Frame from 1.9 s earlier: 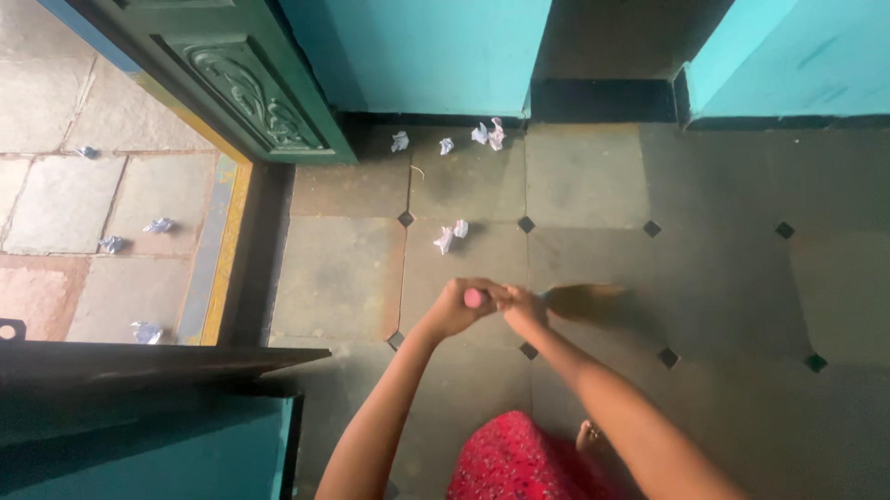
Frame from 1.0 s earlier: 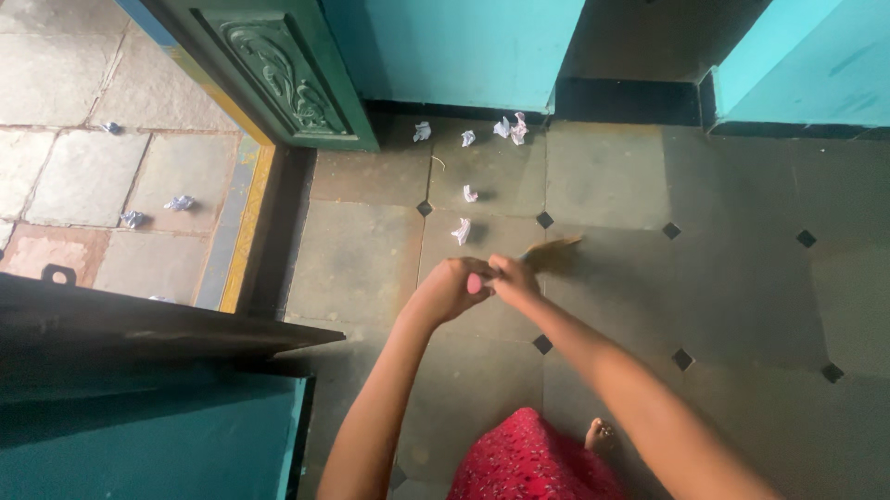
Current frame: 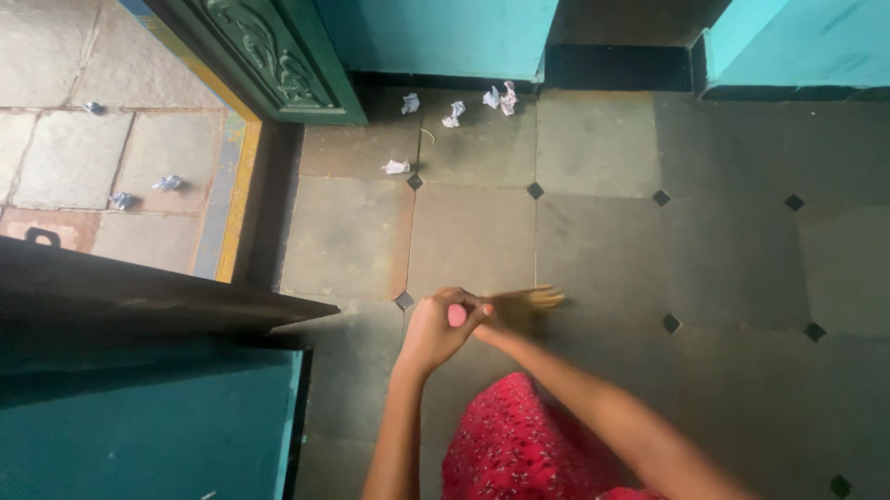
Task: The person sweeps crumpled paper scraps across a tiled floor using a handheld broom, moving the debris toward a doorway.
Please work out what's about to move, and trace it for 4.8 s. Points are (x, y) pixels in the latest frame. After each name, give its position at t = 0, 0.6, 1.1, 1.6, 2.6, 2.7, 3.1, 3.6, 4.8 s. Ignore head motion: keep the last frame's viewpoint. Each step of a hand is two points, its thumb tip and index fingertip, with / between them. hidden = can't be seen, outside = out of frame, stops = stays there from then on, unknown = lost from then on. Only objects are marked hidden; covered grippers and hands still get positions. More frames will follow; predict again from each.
grass broom with pink-capped blue handle: (494, 308) (637, 310) (651, 318) (775, 388) (663, 405) (627, 413) (530, 347) (540, 420) (653, 394)
left hand: (487, 310)/(479, 306) (588, 350)/(588, 327) (676, 399)/(679, 367) (737, 398)/(724, 384) (633, 423)/(629, 415) (617, 434)/(613, 432) (575, 488)/(564, 471) (501, 433)/(504, 428) (705, 492)/(691, 481)
right hand: (452, 311)/(448, 303) (577, 316)/(574, 312) (596, 331)/(600, 321) (691, 364)/(693, 365) (590, 391)/(593, 385) (565, 395)/(562, 389) (508, 382)/(508, 378) (487, 409)/(488, 400) (605, 408)/(603, 400)

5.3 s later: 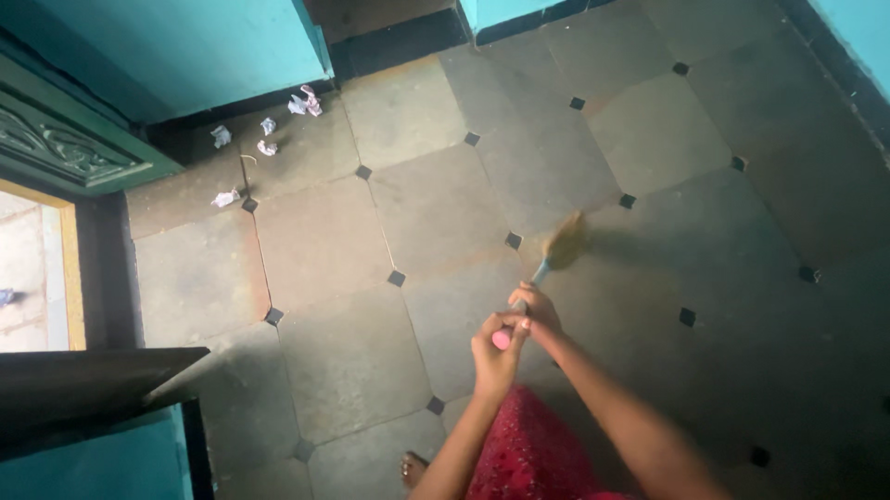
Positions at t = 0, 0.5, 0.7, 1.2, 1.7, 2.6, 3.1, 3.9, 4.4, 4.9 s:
grass broom with pink-capped blue handle: (541, 272) (478, 255) (510, 244) (474, 321) (474, 314) (489, 352) (526, 378) (604, 461) (569, 397) (526, 475)
left hand: (526, 323)/(524, 320) (524, 342)/(509, 334) (518, 334)/(513, 312) (472, 363)/(477, 355) (442, 397)/(452, 385) (450, 442)/(459, 435) (543, 470)/(547, 466) (577, 465)/(588, 459) outside/(558, 464) (495, 492)/(480, 497)
right hand: (506, 313)/(514, 302) (474, 300)/(473, 294) (495, 284)/(495, 272) (450, 337)/(444, 329) (451, 335)/(450, 328) (453, 384)/(460, 374) (511, 409)/(501, 390) (551, 420)/(543, 403) (529, 411)/(528, 400) (471, 443)/(468, 433)

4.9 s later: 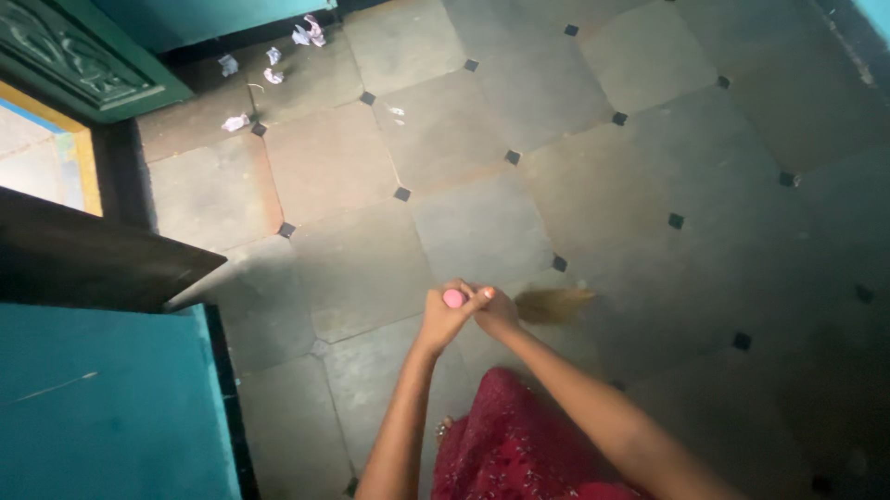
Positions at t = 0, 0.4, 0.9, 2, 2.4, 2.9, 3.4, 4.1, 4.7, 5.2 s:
grass broom with pink-capped blue handle: (517, 306) (457, 246) (448, 338) (480, 303) (616, 339) (598, 318) (643, 398) (617, 375) (548, 388) (588, 455)
left hand: (487, 292)/(475, 306) (481, 329)/(460, 323) (418, 318)/(403, 336) (484, 350)/(475, 352) (593, 378)/(590, 376) (629, 400)/(623, 386) (616, 407)/(614, 395) (609, 464)/(610, 450) outside (566, 469)/(564, 472)
right hand: (468, 298)/(465, 295) (449, 287)/(452, 283) (412, 326)/(411, 317) (454, 335)/(456, 329) (555, 349)/(562, 347) (560, 352)/(562, 341) (576, 381)/(576, 374) (565, 391)/(571, 386) (534, 433)/(530, 411) (537, 424)/(538, 421)

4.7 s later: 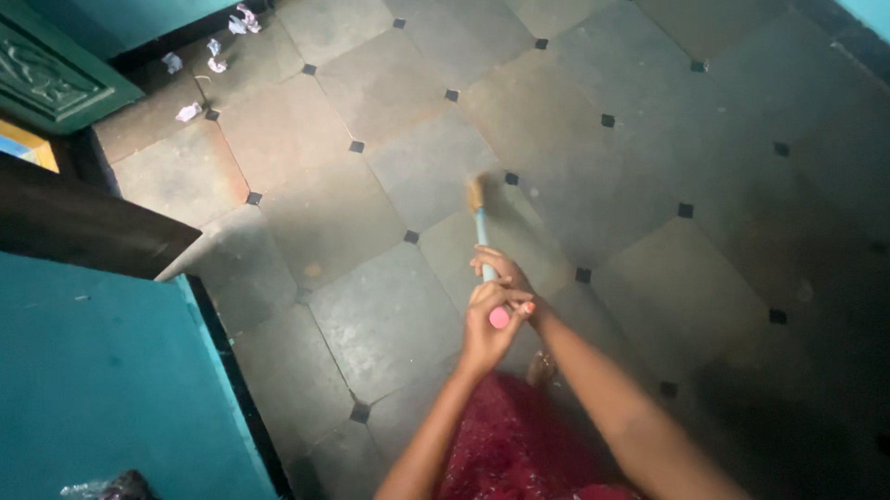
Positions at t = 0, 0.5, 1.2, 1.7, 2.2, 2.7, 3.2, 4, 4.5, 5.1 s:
grass broom with pink-capped blue handle: (481, 225) (541, 304) (649, 268) (643, 220) (663, 296) (615, 266) (566, 363) (592, 386) (525, 311) (572, 303)
left hand: (531, 307)/(526, 298) (515, 303)/(515, 309) (617, 285)/(619, 275) (680, 313)/(681, 296) (653, 314)/(645, 309) (652, 360)/(651, 339) (561, 389)/(559, 374) (558, 388)/(553, 398) (575, 417)/(553, 420) (589, 354)/(567, 365)
right hand: (482, 279)/(477, 265) (499, 300)/(500, 298) (590, 276)/(590, 271) (618, 266)/(615, 263) (606, 300)/(600, 298) (585, 307)/(590, 300) (519, 360)/(515, 356) (534, 373)/(537, 368) (509, 359)/(512, 351) (542, 340)/(546, 333)

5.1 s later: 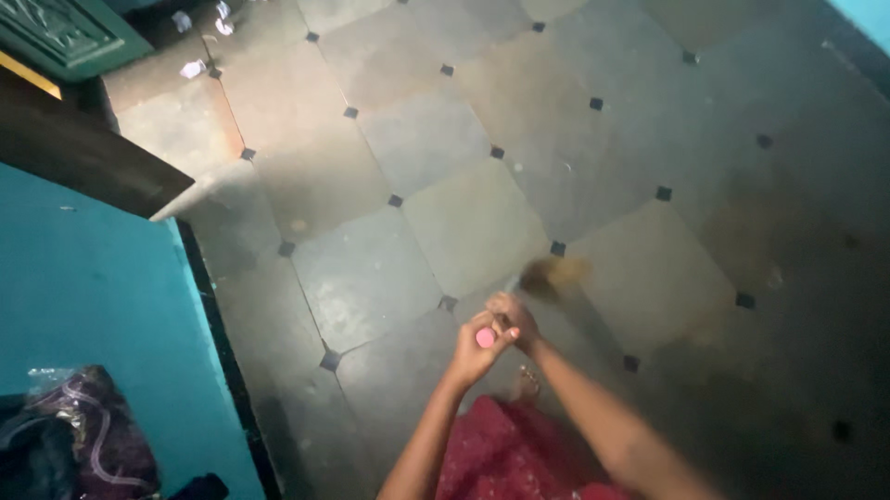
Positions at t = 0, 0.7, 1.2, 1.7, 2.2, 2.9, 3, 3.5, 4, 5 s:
grass broom with pink-capped blue handle: (515, 285) (580, 224) (493, 204) (545, 201) (449, 128) (463, 125) (461, 99) (538, 103) (527, 47) (481, 10)
left hand: (516, 332)/(496, 341) (571, 267)/(554, 275) (571, 282)/(549, 286) (571, 244)/(549, 246) (499, 205)/(482, 205) (476, 171)/(463, 170) (487, 153)/(469, 155) (529, 127)/(520, 127) (540, 86)/(524, 83) (512, 62)/(502, 49)
right hand: (486, 321)/(493, 315) (542, 258)/(546, 256) (508, 269)/(504, 257) (536, 244)/(534, 238) (463, 186)/(459, 180) (455, 170)/(459, 170) (455, 153)/(459, 150) (510, 139)/(515, 139) (510, 105)/(511, 94) (476, 70)/(477, 61)

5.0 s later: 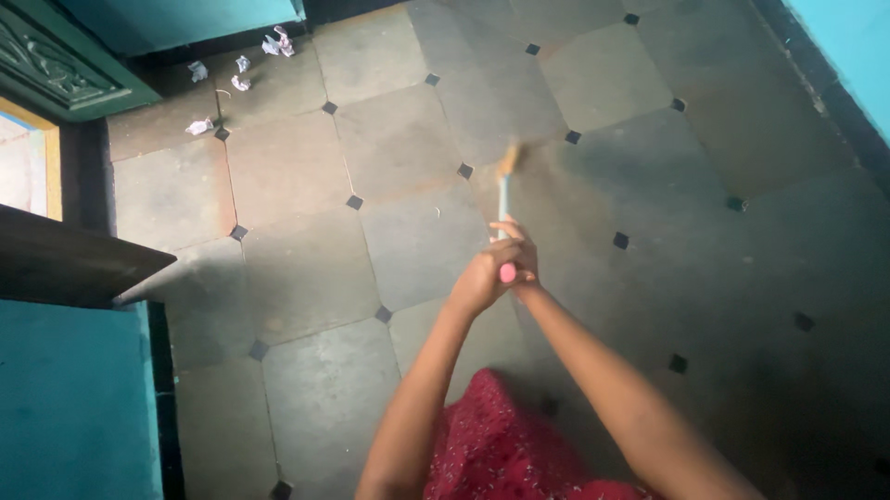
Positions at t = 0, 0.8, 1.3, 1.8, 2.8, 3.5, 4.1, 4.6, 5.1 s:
grass broom with pink-capped blue handle: (503, 194) (405, 193) (393, 242) (396, 237) (344, 273) (423, 215) (376, 124) (429, 166) (318, 72)
left hand: (530, 280)/(520, 262) (430, 272)/(432, 263) (402, 289)/(387, 286) (391, 294)/(379, 290) (331, 286)/(321, 293) (402, 239)/(388, 248) (434, 192)/(416, 183) (407, 173)/(399, 183) (348, 112)/(334, 113)
right hand: (492, 242)/(494, 232) (411, 245)/(414, 241) (389, 276)/(388, 265) (384, 278)/(388, 264) (328, 293)/(331, 286) (393, 246)/(398, 244) (393, 178)/(397, 176) (403, 203)/(410, 201) (327, 133)/(333, 131)

